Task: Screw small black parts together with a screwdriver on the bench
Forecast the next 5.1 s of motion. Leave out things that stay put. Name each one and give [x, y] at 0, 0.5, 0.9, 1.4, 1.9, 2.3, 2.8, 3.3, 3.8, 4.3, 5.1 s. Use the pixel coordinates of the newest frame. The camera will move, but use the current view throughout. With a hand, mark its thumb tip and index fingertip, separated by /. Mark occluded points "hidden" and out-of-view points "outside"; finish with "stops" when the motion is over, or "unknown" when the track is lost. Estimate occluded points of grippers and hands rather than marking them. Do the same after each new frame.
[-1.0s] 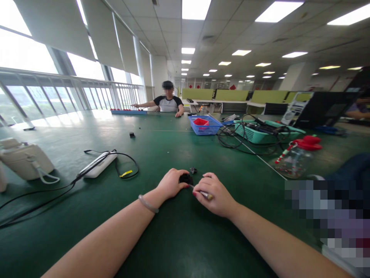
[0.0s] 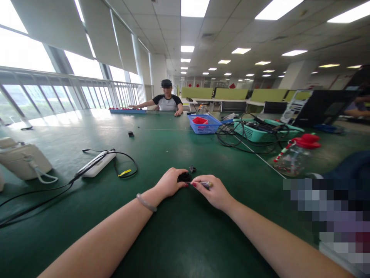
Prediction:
small silver screwdriver: [201, 184] [204, 181] [214, 173] [208, 174] [205, 177] [212, 170] [210, 172] [209, 173] [207, 175] stops
black plastic housing: [184, 178] [184, 178] [185, 178] [187, 177] [178, 176] [180, 177] [136, 192] [98, 193] [103, 192] [104, 192] [97, 191]
small black module: [193, 170] [193, 170] [193, 170] [193, 171] [186, 173] [184, 177] [142, 191] hidden hidden hidden [108, 190]
left hand: [187, 184]/[188, 172] [188, 182]/[188, 172] [178, 170]/[182, 165] [186, 179]/[191, 172] [180, 180]/[184, 167] [185, 181]/[187, 176] [145, 193]/[147, 187] [98, 176]/[99, 171] [100, 184]/[104, 180] [103, 183]/[102, 184] [98, 190]/[99, 179]
right hand: [194, 182]/[192, 187] [197, 179]/[195, 182] [211, 169]/[207, 174] [204, 172]/[201, 173] [202, 176]/[198, 176] [210, 168]/[205, 170] [209, 171]/[204, 172] [207, 172]/[203, 173] [205, 174]/[201, 175] stops

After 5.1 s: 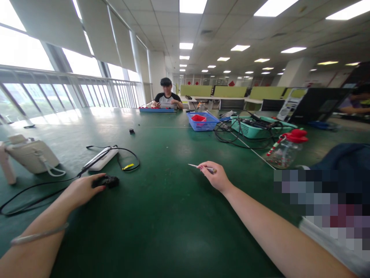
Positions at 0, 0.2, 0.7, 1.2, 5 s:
black plastic housing: [103, 182] [103, 176] [112, 180] [142, 177] [187, 171]
small black module: [114, 182] [114, 182] [116, 181] [146, 177] [190, 170]
left hand: [104, 182]/[104, 173] [104, 177]/[105, 165] [111, 184]/[117, 171] [142, 181]/[147, 172] [160, 188]/[166, 183]

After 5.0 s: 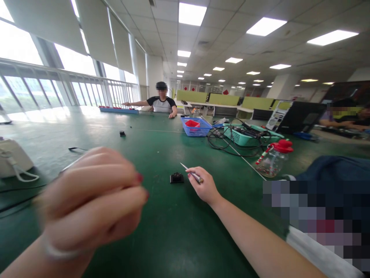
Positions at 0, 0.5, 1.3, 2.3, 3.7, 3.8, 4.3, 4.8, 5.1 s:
small silver screwdriver: [193, 174] [190, 186] [184, 193] [185, 194] [192, 181] [194, 178] [197, 173] [193, 179] [193, 179]
left hand: [137, 203]/[143, 199] [175, 182]/[176, 168] [174, 183]/[178, 173] [175, 183]/[178, 172] [175, 183]/[177, 170] [175, 183]/[177, 169] [175, 183]/[179, 173] stops
right hand: [190, 175]/[185, 172] [184, 185]/[185, 189] [177, 195]/[180, 195] [178, 192]/[181, 195] [184, 179]/[185, 183] [186, 175]/[188, 180] [198, 164]/[195, 175] [188, 173]/[189, 182] [188, 173]/[189, 182]

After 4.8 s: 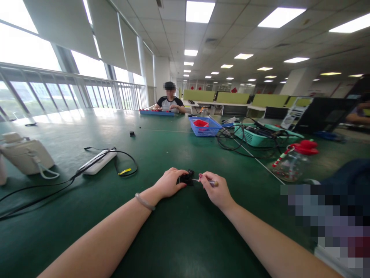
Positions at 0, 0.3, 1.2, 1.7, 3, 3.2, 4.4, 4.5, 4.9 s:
small silver screwdriver: [206, 181] [206, 181] [201, 185] [204, 183] [206, 181] [204, 181] [205, 174] stops
right hand: [200, 175]/[201, 185] [200, 174]/[201, 184] [197, 185]/[195, 188] [199, 178]/[198, 184] [201, 176]/[200, 183] [200, 176]/[199, 183] [202, 175]/[199, 174] stops

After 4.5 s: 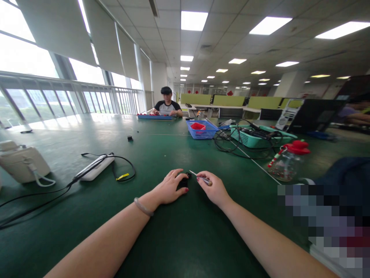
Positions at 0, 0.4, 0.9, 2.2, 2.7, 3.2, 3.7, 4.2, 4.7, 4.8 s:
black plastic housing: [183, 183] [178, 180] [181, 184] [125, 187] [93, 200] [93, 200] [93, 200] [95, 198] [98, 193] [98, 193]
small black module: [188, 175] [188, 175] [188, 191] [130, 185] [108, 192] stops
left hand: [187, 189]/[188, 178] [180, 182]/[181, 178] [187, 185]/[189, 177] [132, 187]/[134, 183] [107, 174]/[108, 168] [107, 175]/[104, 170] [108, 188]/[110, 179] [106, 190]/[115, 180] [104, 198]/[109, 184] [101, 198]/[108, 185]
right hand: [199, 179]/[197, 177] [199, 178]/[197, 179] [203, 175]/[202, 183] [203, 175]/[202, 182] stops

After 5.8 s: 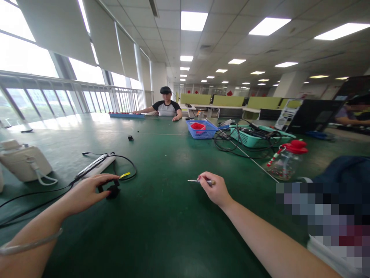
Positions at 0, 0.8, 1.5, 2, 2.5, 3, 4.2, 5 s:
black plastic housing: [108, 185] [113, 189] [112, 185] [111, 186] [112, 183] [115, 183] stops
small black module: [112, 192] [114, 192] [115, 188] [117, 184] [117, 180] hidden hidden [118, 182]
left hand: [111, 190]/[119, 176] [115, 193]/[122, 181] [110, 189]/[120, 178] [114, 188]/[119, 172] [118, 184]/[117, 174] [119, 184]/[113, 181] [120, 185]/[114, 176] [114, 186]/[115, 171]

